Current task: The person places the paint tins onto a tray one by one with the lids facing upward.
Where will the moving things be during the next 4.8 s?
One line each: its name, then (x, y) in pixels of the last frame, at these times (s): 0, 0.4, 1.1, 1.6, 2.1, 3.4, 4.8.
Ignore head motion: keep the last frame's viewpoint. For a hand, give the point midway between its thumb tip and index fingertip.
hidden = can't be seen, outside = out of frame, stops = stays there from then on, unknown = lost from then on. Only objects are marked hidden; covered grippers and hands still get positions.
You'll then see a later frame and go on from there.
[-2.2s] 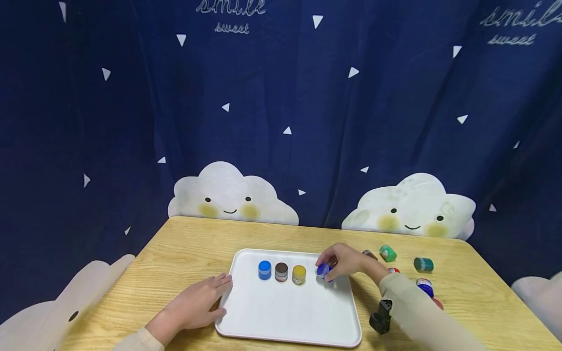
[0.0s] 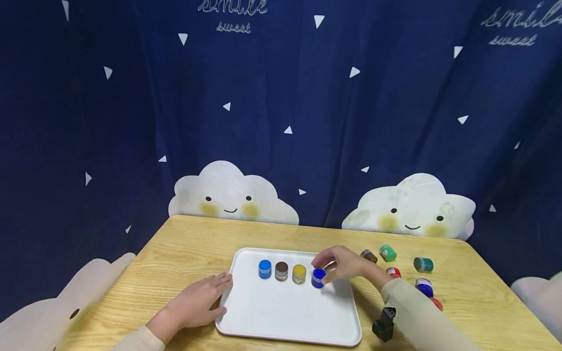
brown paint tin: (369, 256) (369, 256) (369, 256) (369, 259) (367, 257) (363, 260) (343, 266)
right hand: (320, 274) (341, 260) (363, 249) (366, 251) (366, 260) (361, 262) (341, 262)

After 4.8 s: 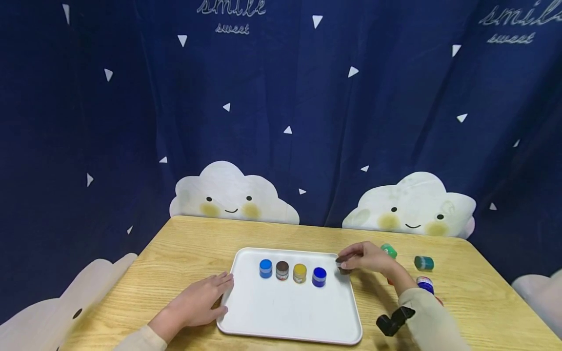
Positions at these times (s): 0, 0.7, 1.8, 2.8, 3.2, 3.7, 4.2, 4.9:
brown paint tin: (343, 265) (336, 277) stops
red paint tin: (391, 282) (391, 282) (391, 282) (391, 282) (393, 272) (394, 273) (383, 271) (379, 269)
right hand: (342, 261) (337, 274) (340, 276) (383, 259) (396, 266) (395, 268) (385, 270) (380, 267)

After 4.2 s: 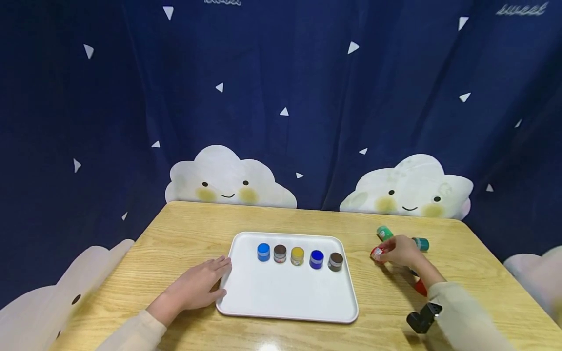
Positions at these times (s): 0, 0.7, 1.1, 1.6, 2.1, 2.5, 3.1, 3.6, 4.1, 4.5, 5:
red paint tin: (379, 254) (375, 252) (366, 252) (348, 247) (321, 250) (298, 255) (275, 263) (263, 265) stops
right hand: (382, 254) (376, 250) (365, 252) (347, 246) (321, 250) (299, 254) (274, 265) (263, 268) (261, 265) (277, 261) (319, 257)

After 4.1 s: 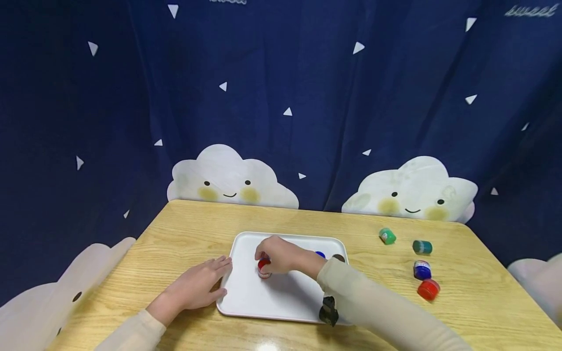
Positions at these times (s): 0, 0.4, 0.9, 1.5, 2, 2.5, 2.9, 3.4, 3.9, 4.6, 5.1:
light green paint tin: (387, 236) (387, 236) (387, 236) (387, 236) (387, 236) (387, 236) (384, 234) (384, 233) (386, 236) (371, 241) (358, 241)
right hand: (262, 265) (279, 262) (321, 259) (359, 247) (372, 232) (385, 229) (385, 232) (386, 236) (385, 240) (368, 240) (354, 240)

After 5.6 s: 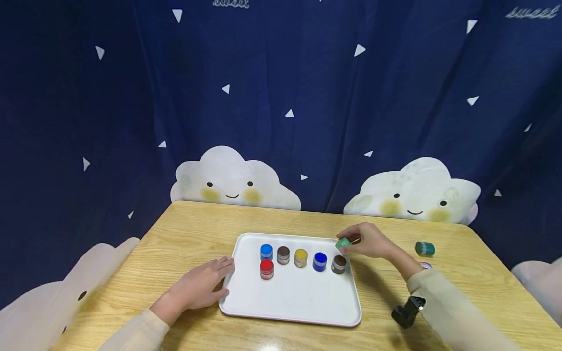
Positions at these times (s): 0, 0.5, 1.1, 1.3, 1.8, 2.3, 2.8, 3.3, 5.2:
light green paint tin: (343, 245) (322, 256) (296, 267) (291, 270) (284, 270) stops
dark blue paint tin: (426, 266) (426, 266) (426, 266) (426, 266) (426, 266) (426, 266) (426, 266) (426, 266) (404, 269)
right hand: (341, 244) (322, 254) (296, 268) (290, 271) (284, 271) (284, 270) (300, 262) (339, 259) (406, 265)

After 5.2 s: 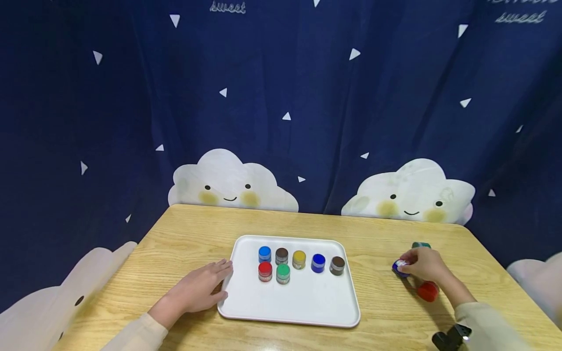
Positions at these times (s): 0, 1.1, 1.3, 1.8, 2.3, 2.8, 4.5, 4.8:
dark blue paint tin: (401, 268) (395, 268) (393, 266) (382, 262) (363, 257) (346, 255) (303, 274) (302, 275)
right hand: (403, 265) (396, 267) (394, 264) (382, 262) (362, 257) (344, 255) (302, 275) (302, 276)

